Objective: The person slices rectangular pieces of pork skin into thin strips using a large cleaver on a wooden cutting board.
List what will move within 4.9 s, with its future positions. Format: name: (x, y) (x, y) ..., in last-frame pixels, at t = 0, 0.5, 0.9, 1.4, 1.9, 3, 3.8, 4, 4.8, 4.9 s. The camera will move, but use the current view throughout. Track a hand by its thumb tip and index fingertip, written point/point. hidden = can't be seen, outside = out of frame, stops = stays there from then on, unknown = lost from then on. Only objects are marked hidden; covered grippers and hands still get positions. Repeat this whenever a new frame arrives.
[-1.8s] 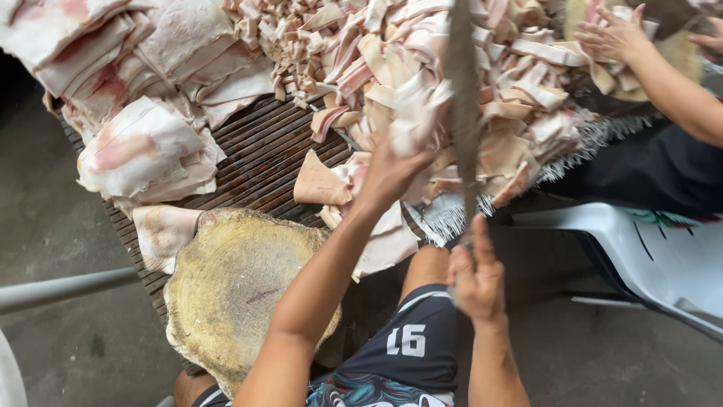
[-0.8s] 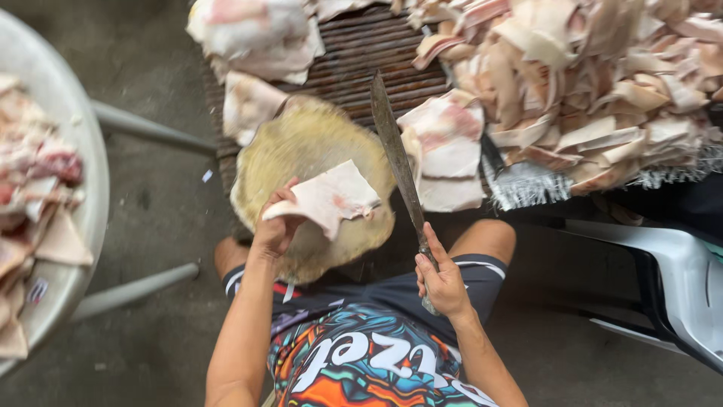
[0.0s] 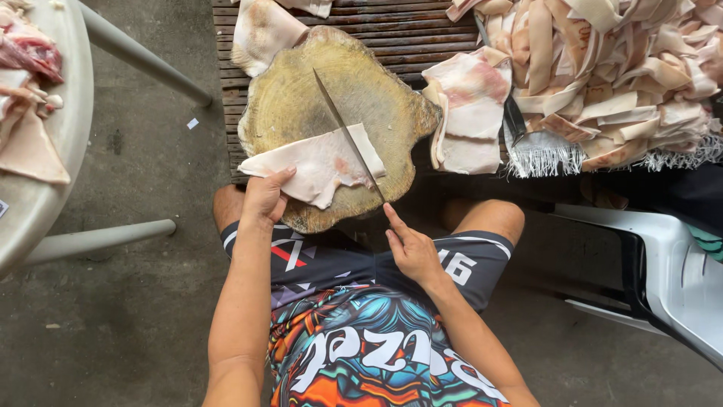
large long-bladed cleaver: (357, 150) (419, 104) (391, 139) (385, 146) (393, 155) (364, 145) (349, 152) (381, 121) (365, 172) (359, 168)
left hand: (292, 172)/(288, 155) (289, 166)/(283, 152) (326, 222)/(335, 210) (318, 226)/(333, 212) (276, 157)/(273, 143) (283, 178)/(284, 169) (286, 177)/(288, 168) (287, 178)/(289, 170) (285, 175)/(285, 163) (284, 178)/(284, 167)
right hand: (388, 236)/(388, 204) (427, 253)/(456, 227) (406, 234)/(414, 200) (404, 236)/(412, 205) (412, 232)/(419, 201) (393, 237)/(393, 205) (379, 235)/(380, 203) (412, 259)/(425, 233) (403, 253)/(403, 222) (399, 255)/(399, 222)

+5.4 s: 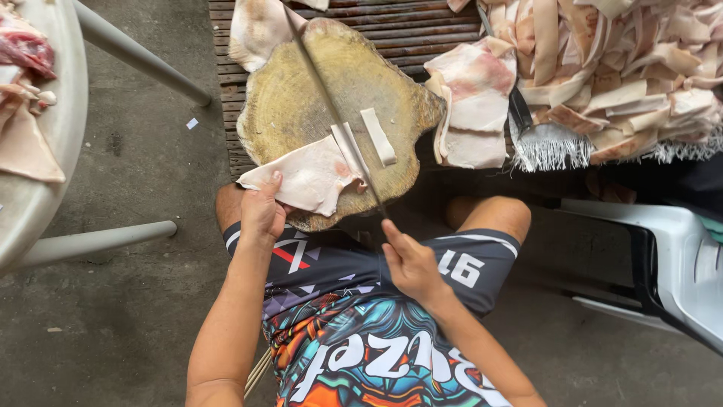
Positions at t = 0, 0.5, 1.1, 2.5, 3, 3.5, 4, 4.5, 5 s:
large long-bladed cleaver: (342, 130) (345, 133) (397, 121) (321, 130) (322, 152) (332, 136) (327, 130) (323, 159) (316, 138)
tapered piece of pork skin: (307, 176) (308, 177) (306, 180) (323, 178) (322, 174) (326, 175) (323, 173) (325, 176) (331, 168)
left hand: (278, 173)/(281, 166) (285, 178)/(287, 168) (285, 184)/(288, 172) (301, 199)/(294, 189) (304, 189)/(301, 190) (296, 200)/(297, 197) (296, 197)/(296, 193) (299, 197)/(298, 194) (284, 200)/(289, 198)
right hand: (385, 248)/(387, 219) (384, 241)/(384, 211) (405, 275)/(425, 264) (380, 259)/(379, 245) (365, 235)/(364, 203) (386, 255)/(390, 232) (384, 248)/(381, 212) (367, 241)/(366, 209) (380, 257)/(369, 241)

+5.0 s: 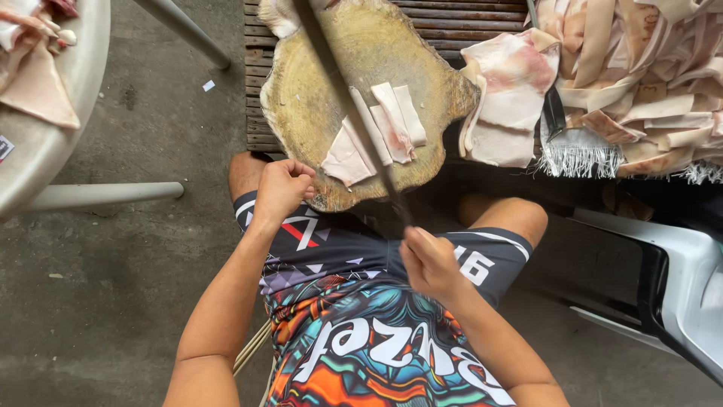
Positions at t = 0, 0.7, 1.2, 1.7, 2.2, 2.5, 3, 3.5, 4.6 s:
large long-bladed cleaver: (352, 113) (421, 105) (447, 112) (440, 114) (419, 123) (460, 109) (718, 61) (553, 72) (436, 143)
tapered piece of pork skin: (357, 147) (377, 127) (386, 138) (384, 140) (397, 136) (412, 108) hidden hidden hidden
squarish pork skin piece with pink patch: (511, 79) (511, 79) (511, 79) (511, 79) (511, 79) (511, 79) (511, 79) (479, 99) (364, 132)
left hand: (306, 174)/(311, 173) (368, 153)/(362, 147) (369, 154)/(431, 140) (376, 131)/(388, 122) (387, 134)/(395, 119) (429, 112)/(417, 99) (563, 77)/(562, 60) (472, 92)/(470, 78) (336, 190)/(356, 163)
right hand: (402, 243)/(396, 225) (423, 215)/(438, 182) (439, 203)/(454, 173) (439, 206)/(449, 176) (432, 200)/(443, 173) (462, 193)/(461, 174) (639, 150)/(663, 136) (536, 160)/(548, 141) (427, 227)/(435, 202)

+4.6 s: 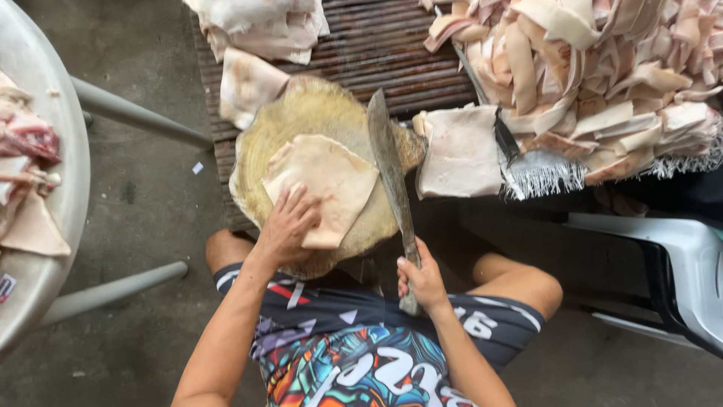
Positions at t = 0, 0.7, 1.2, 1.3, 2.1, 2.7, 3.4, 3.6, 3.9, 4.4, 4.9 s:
large long-bladed cleaver: (394, 181) (392, 178) (341, 173) (344, 182) (360, 174) (333, 173) (345, 183) (342, 205) (324, 171) (344, 190) (348, 199)
squarish pork skin piece with pink patch: (322, 188) (329, 188) (324, 198) (323, 200) (313, 198) (315, 196) (314, 199) (310, 205) (339, 236) (294, 220) (283, 218)
left hand: (308, 243)/(320, 216) (280, 180)/(283, 170) (285, 196)/(286, 184) (284, 196)/(285, 183) (280, 199)/(281, 184) (279, 194)/(279, 180) (277, 193)/(279, 180) (275, 197)/(276, 183) (326, 236)/(326, 215) (263, 215)/(256, 192) (251, 216)/(247, 198)
right hand: (400, 261)/(405, 234) (407, 248)/(404, 229) (382, 261)/(377, 233) (379, 258)/(376, 227) (397, 258)/(396, 228) (375, 261)/(370, 230) (381, 259)/(379, 229) (390, 287)/(385, 256) (365, 252)/(361, 223) (385, 272)/(384, 240) (386, 282)/(385, 251)

